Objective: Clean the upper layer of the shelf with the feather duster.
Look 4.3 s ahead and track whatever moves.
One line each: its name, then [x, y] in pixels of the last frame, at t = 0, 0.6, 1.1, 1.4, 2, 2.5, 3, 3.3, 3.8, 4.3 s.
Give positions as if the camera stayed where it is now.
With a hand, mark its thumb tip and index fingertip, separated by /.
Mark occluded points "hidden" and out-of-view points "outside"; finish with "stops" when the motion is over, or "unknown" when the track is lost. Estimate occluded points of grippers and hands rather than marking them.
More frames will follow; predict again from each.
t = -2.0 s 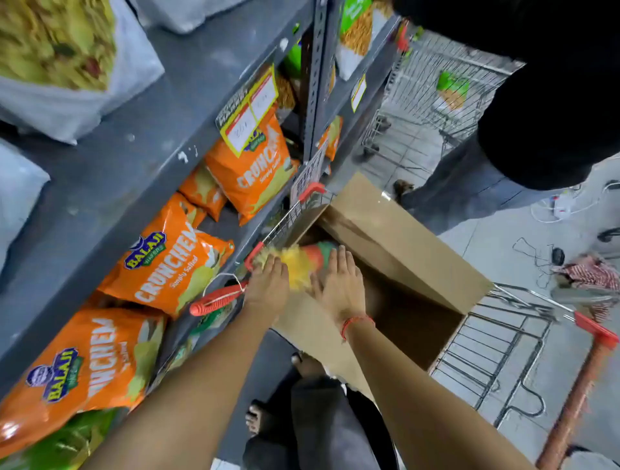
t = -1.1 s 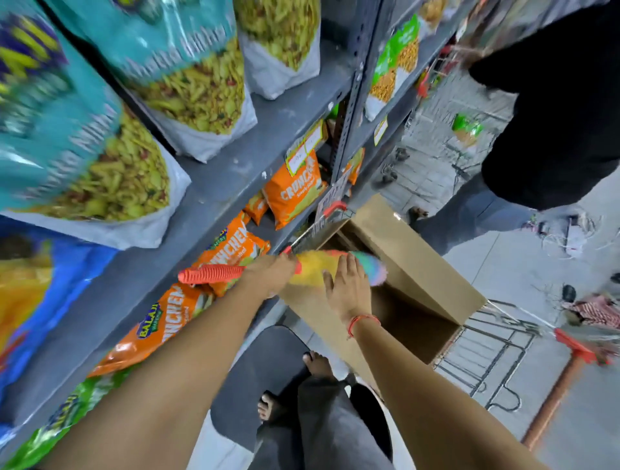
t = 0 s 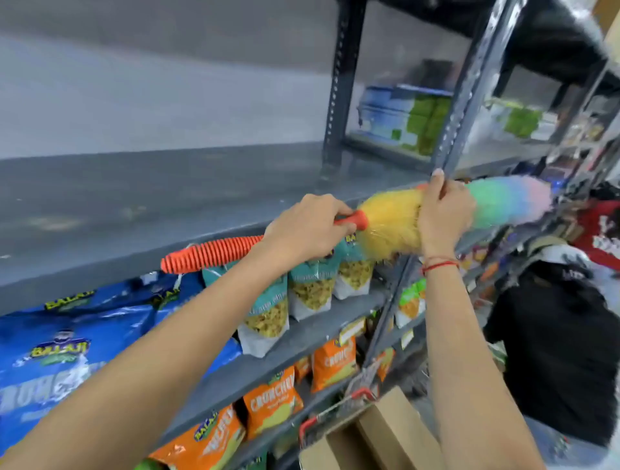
rainbow feather duster with red handle: [373, 223] [270, 180] [287, 167] [301, 161] [307, 165] [295, 167] [283, 164] [251, 173] [214, 199] [177, 213]
left hand: [357, 223]/[364, 219] [249, 179]/[256, 177] [271, 165]/[263, 167] [282, 164]/[278, 167] [287, 160]/[276, 161] [270, 172]/[266, 173] [261, 172]/[255, 163] [230, 189]/[224, 183] [189, 216]/[178, 218] [154, 230]/[140, 229]
right hand: [442, 171]/[438, 190] [334, 131]/[334, 144] [360, 143]/[357, 160] [359, 151]/[354, 166] [358, 152]/[354, 163] [347, 172]/[339, 179] [348, 174]/[339, 182] [349, 171]/[341, 182] [348, 174]/[343, 184] [234, 177]/[236, 180]

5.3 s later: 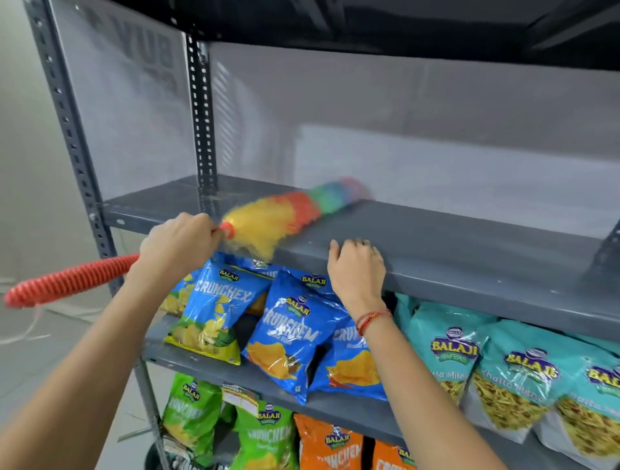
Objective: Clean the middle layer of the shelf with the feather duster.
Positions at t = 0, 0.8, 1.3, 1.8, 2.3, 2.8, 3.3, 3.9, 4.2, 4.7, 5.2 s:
rainbow feather duster with red handle: [240, 228] [241, 239] [212, 242] [139, 214] [109, 215] [106, 211] [123, 212] [114, 207] [112, 209] [104, 212] [209, 225]
left hand: [232, 224]/[221, 233] [232, 238]/[222, 250] [208, 241]/[207, 257] [126, 212]/[130, 222] [99, 213]/[93, 223] [98, 213]/[84, 222] [116, 209]/[97, 227] [111, 209]/[85, 221] [106, 209]/[82, 221] [100, 212]/[75, 227] [210, 223]/[196, 235]
right hand: [338, 241]/[350, 251] [341, 245]/[347, 259] [283, 242]/[295, 246] [245, 234]/[256, 242] [228, 235]/[240, 239] [227, 232]/[240, 236] [219, 234]/[240, 236] [210, 240]/[241, 238] [209, 235]/[239, 233] [207, 235]/[239, 226] [238, 211]/[261, 210]

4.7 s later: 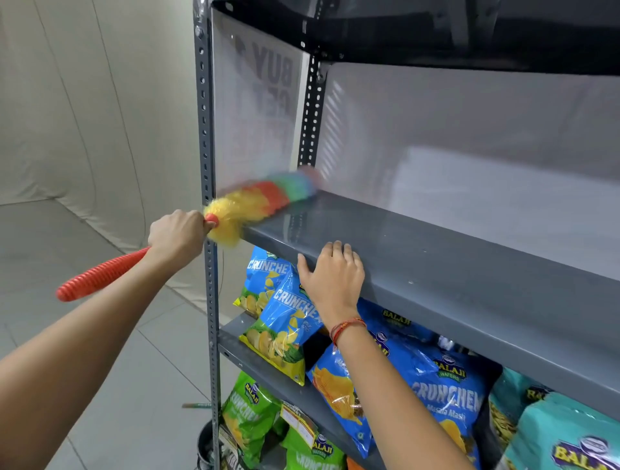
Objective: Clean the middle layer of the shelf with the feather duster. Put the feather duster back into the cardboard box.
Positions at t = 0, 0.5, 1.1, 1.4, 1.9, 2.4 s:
rainbow feather duster with red handle: [220, 218] [308, 246] [611, 373] outside outside outside
left hand: [217, 218]/[196, 227] [310, 246]/[293, 253] [595, 362]/[547, 358] outside outside outside
right hand: [303, 255]/[334, 250] [341, 237]/[362, 238] outside outside outside outside

